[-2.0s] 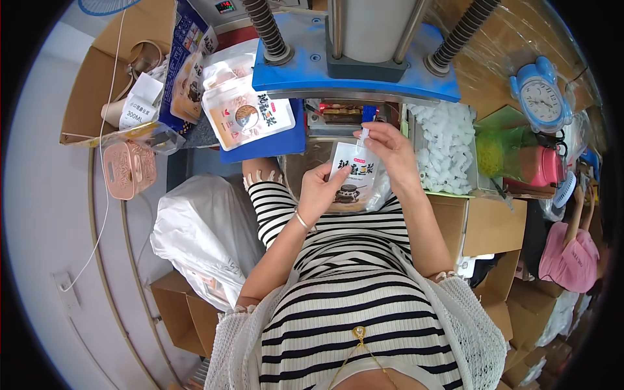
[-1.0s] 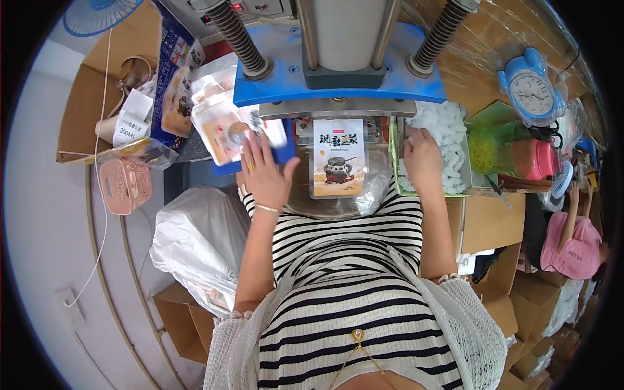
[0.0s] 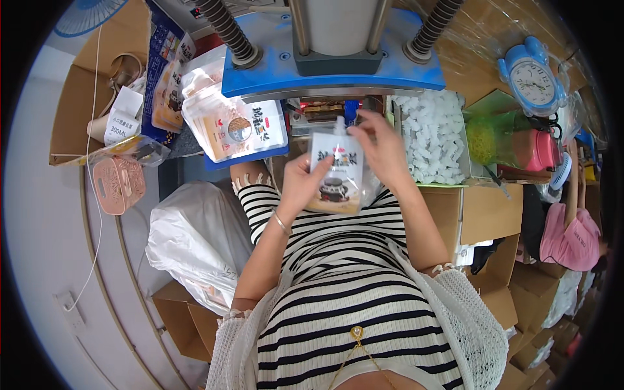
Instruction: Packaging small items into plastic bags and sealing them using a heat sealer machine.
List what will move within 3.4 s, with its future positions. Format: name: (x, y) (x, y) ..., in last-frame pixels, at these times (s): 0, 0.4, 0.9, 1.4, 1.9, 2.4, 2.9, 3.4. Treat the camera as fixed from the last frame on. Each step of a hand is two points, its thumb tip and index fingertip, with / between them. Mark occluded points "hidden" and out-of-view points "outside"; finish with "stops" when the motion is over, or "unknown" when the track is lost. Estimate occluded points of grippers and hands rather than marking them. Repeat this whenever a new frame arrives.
printed soy milk pouch: (335, 173) (335, 149) (315, 158) (315, 158) (315, 158) hidden hidden hidden
printed soy milk pouch: (244, 129) (244, 129) (252, 135) (190, 134) (262, 148) (336, 174) (341, 172) (332, 146)
white plastic spout: hidden hidden (414, 127) (386, 140) (365, 146) (347, 138) (350, 149) hidden
left hand: (330, 159)/(333, 162) (323, 144)/(311, 147) (255, 158)/(250, 147) (198, 147)/(192, 139) (267, 167)/(271, 152) (338, 172)/(332, 173) (340, 171)/(338, 175) (326, 128)/(329, 133)
right hand: (356, 131)/(359, 118) (410, 138)/(408, 128) (410, 129)/(414, 124) (396, 143)/(394, 133) (372, 149)/(367, 139) (354, 133)/(348, 130) (354, 143)/(348, 141) (404, 127)/(404, 116)

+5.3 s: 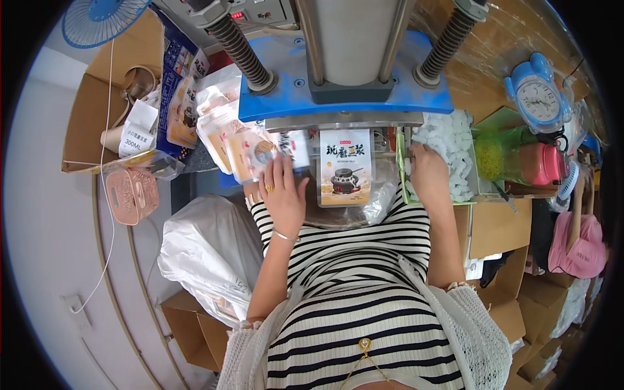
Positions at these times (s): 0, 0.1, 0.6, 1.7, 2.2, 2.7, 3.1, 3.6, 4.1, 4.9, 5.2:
printed soy milk pouch: (268, 153) (279, 162) (279, 162) (352, 194) (354, 203) (344, 169) (341, 165) (341, 165) hidden hidden hidden
printed soy milk pouch: hidden hidden (265, 149) (265, 149) (265, 149) (265, 149) (275, 156) (348, 183) (349, 189) (352, 195) (343, 169)
white plastic spout: hidden hidden hidden (409, 148) (362, 166) (355, 154) (349, 144) (341, 130) hidden hidden hidden
white plastic spout: hidden hidden hidden hidden hidden hidden (409, 152) (368, 146) (364, 151) (358, 149) (355, 149)
left hand: (301, 174)/(284, 154) (291, 181)/(288, 163) (277, 177)/(274, 172) (348, 195)/(347, 194) (355, 192)/(353, 195) (341, 151)/(342, 156) (295, 177)/(283, 162) (339, 191)/(335, 193) (345, 190)/(345, 191) (349, 181)/(352, 183) (336, 151)/(339, 156)
right hand: (418, 163)/(414, 151) (423, 156)/(419, 144) (422, 150)/(415, 139) (411, 155)/(411, 145) (361, 162)/(357, 155) (419, 154)/(419, 143) (410, 159)/(410, 148) (371, 152)/(368, 139) (366, 153)/(361, 140) (364, 156)/(361, 142) (413, 160)/(413, 150)

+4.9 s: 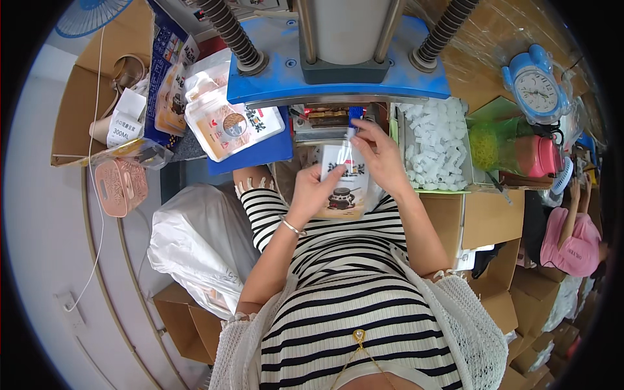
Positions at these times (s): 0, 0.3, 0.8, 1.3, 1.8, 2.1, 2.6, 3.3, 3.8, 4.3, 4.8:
printed soy milk pouch: (342, 181) (332, 155) (327, 162) (327, 162) hidden hidden hidden hidden hidden hidden hidden
printed soy milk pouch: (238, 124) (238, 124) (268, 154) (236, 126) (324, 171) (343, 183) (337, 148) (337, 148) hidden hidden hidden
printed soy milk pouch: hidden hidden hidden hidden (239, 133) (239, 133) (239, 133) (330, 168) (333, 160) (333, 152) (333, 152)
printed soy milk pouch: hidden hidden hidden hidden hidden hidden hidden (240, 129) (240, 129) (240, 132) (264, 149)
white plastic spout: (349, 136) (346, 136) (340, 136) (334, 137) hidden hidden hidden hidden hidden hidden hidden
white plastic spout: hidden hidden (405, 128) (392, 128) (360, 133) (350, 139) (343, 130) (332, 115) hidden hidden hidden
white plastic spout: hidden hidden hidden hidden hidden hidden hidden (360, 140) (333, 114) stops
left hand: (340, 167)/(343, 170) (326, 137)/(330, 142) (286, 168)/(281, 154) (259, 141)/(254, 133) (320, 173)/(313, 170) (340, 167)/(342, 169) (304, 135)/(294, 131) (323, 175)/(313, 172) (330, 145)/(333, 152) (289, 152)/(271, 135) (276, 165)/(280, 150)
right hand: (355, 142)/(352, 129) (405, 147)/(405, 137) (404, 130)/(407, 122) (396, 128)/(395, 121) (364, 137)/(361, 122) (353, 140)/(349, 130) (413, 152)/(409, 141) (370, 142)/(365, 134) (388, 131)/(386, 117) (413, 142)/(411, 131) (414, 143)/(410, 133)

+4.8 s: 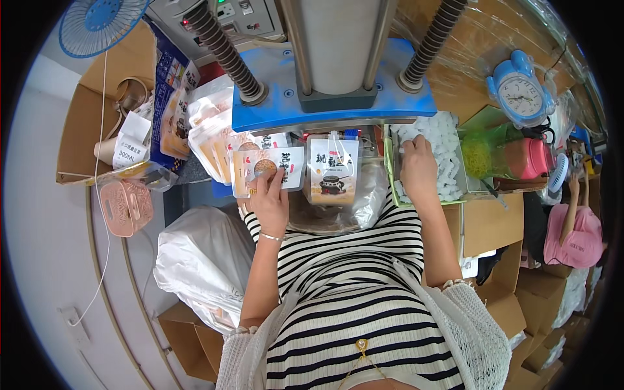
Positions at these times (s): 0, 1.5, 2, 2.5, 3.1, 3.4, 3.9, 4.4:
printed soy milk pouch: (267, 171) (336, 176) (336, 176) hidden hidden hidden hidden hidden
printed soy milk pouch: hidden (263, 158) (276, 160) (350, 194) (336, 169) (336, 169) (336, 169) hidden
printed soy milk pouch: hidden hidden (240, 148) (240, 148) (240, 148) (266, 163) (328, 183) (343, 189)
white plastic spout: hidden hidden (396, 146) (353, 159) (344, 149) (340, 144) (333, 137) hidden
white plastic spout: hidden hidden hidden hidden hidden hidden (372, 154) (357, 157)
left hand: (279, 186)/(282, 171) (290, 183)/(277, 162) (267, 179)/(265, 173) (343, 192)/(340, 194) (315, 162)/(300, 161) (299, 184)/(277, 164) (316, 189)/(309, 186) (339, 189)/(339, 192)
right hand: (410, 158)/(405, 149) (392, 136)/(396, 128) (395, 147)/(397, 142) (352, 157)/(349, 147) (411, 156)/(409, 151) (404, 154)/(405, 142) (381, 154)/(377, 142) (359, 155)/(353, 144)

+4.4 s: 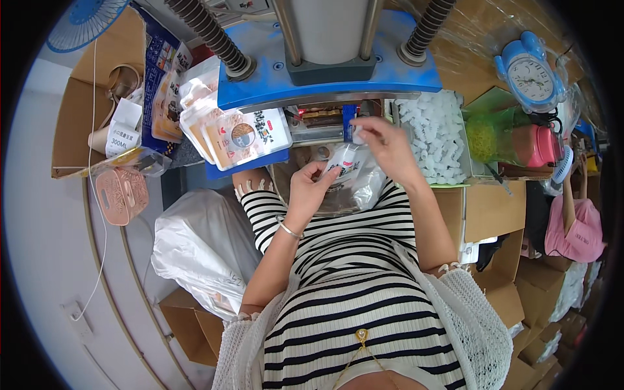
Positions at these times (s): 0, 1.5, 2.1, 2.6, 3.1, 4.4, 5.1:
printed soy milk pouch: (342, 169) (318, 160) (318, 160) hidden hidden hidden hidden
printed soy milk pouch: (250, 136) (224, 145) (260, 149) (329, 168) (333, 153) hidden hidden
printed soy milk pouch: hidden hidden hidden (235, 134) (235, 134) (342, 176) (336, 151)
white plastic spout: (357, 135) (333, 125) hidden hidden hidden hidden hidden
white plastic spout: hidden (381, 135) (363, 148) (341, 134) hidden hidden hidden
white plastic spout: hidden hidden hidden hidden hidden (349, 141) (338, 129)
left hand: (338, 169)/(338, 172) (228, 163)/(222, 158) (286, 165)/(272, 148) (327, 172)/(321, 172) (325, 135)/(328, 141) (341, 171)/(341, 171) (286, 149)/(264, 131)
right hand: (359, 133)/(353, 121) (383, 136)/(378, 124) (369, 147)/(363, 136) (351, 131)/(342, 118) (404, 124)/(404, 117) (351, 138)/(346, 129) (401, 125)/(398, 112)

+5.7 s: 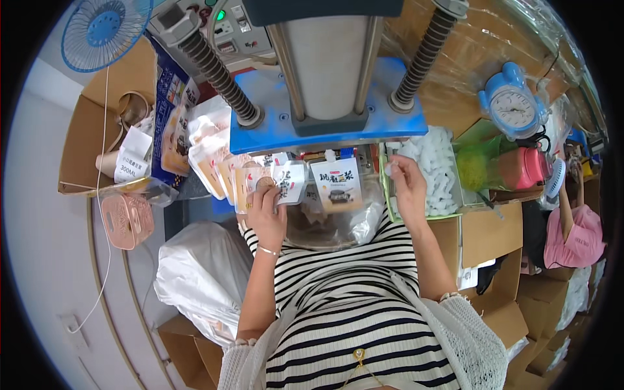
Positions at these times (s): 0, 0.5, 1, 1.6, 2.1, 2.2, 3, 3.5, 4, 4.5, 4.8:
printed soy milk pouch: (270, 186) (336, 205) (342, 211) (329, 189) (333, 187) (333, 187) hidden hidden hidden hidden hidden
printed soy milk pouch: hidden (257, 170) (257, 170) (257, 170) (270, 185) (267, 181) (333, 191) (330, 184) (330, 184) hidden hidden
printed soy milk pouch: hidden hidden hidden hidden (235, 158) (235, 158) (235, 158) (257, 175) (306, 195) (335, 204) (331, 188)
white plastic spout: (389, 169) (342, 173) (351, 173) hidden hidden hidden hidden hidden hidden hidden hidden
white plastic spout: hidden hidden hidden hidden (403, 154) (406, 156) (331, 147) (331, 148) (331, 150) hidden hidden
white plastic spout: hidden hidden hidden hidden hidden hidden hidden hidden (378, 170) (334, 158) hidden
left hand: (276, 196)/(277, 186) (332, 205)/(327, 204) (343, 202)/(344, 201) (325, 174)/(322, 178) (277, 199)/(278, 185) (273, 194)/(273, 186) (326, 178)/(328, 183) (293, 196)/(274, 178) (295, 202)/(290, 201) (325, 184)/(327, 191) (319, 171)/(312, 186)
right hand: (395, 163)/(393, 154) (348, 171)/(342, 161) (353, 170)/(350, 161) (407, 159)/(406, 150) (404, 158)/(407, 147) (404, 161)/(408, 152) (390, 153)/(390, 143) (397, 149)/(399, 141) (379, 171)/(379, 158) (362, 166)/(360, 156) (405, 155)/(404, 148)

